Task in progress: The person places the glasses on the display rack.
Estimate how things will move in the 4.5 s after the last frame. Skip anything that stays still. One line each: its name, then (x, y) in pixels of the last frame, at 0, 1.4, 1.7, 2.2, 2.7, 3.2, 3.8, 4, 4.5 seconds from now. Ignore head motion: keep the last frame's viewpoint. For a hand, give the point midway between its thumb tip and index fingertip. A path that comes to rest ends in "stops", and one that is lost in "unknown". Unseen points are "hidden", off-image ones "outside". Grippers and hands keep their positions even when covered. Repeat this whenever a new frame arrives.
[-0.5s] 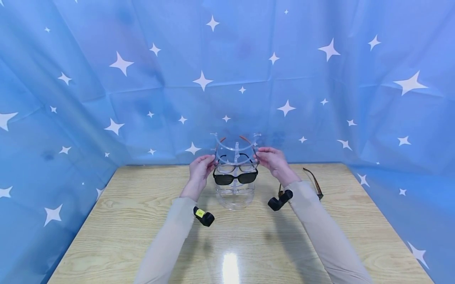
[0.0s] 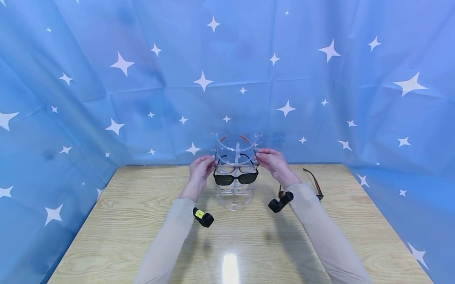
left hand: (219, 157) (222, 181) (228, 186) (242, 193) (261, 195) (277, 191) (283, 190) (283, 188) (287, 189)
right hand: (263, 153) (274, 177) (279, 182) (293, 187) (308, 191) (322, 192) (335, 191) (333, 191) (328, 192)

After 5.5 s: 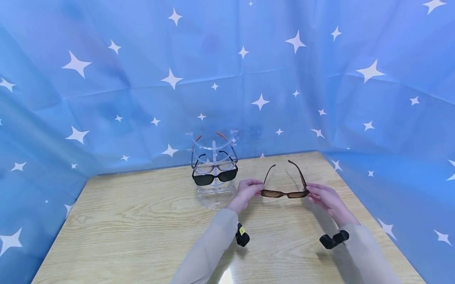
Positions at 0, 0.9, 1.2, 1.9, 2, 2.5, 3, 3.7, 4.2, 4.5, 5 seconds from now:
brown tortoiseshell sunglasses: (285, 192) (288, 206) (285, 208) (272, 213) (269, 214) (252, 213) (237, 208) (219, 184) (214, 164) (212, 156) (212, 148)
left hand: (270, 185) (272, 197) (268, 199) (254, 204) (251, 205) (233, 207) (217, 203) (198, 181) (194, 159) (194, 150) (192, 143)
right hand: (311, 186) (318, 199) (315, 201) (304, 204) (301, 204) (285, 200) (271, 192) (254, 165) (248, 150) (245, 143) (244, 136)

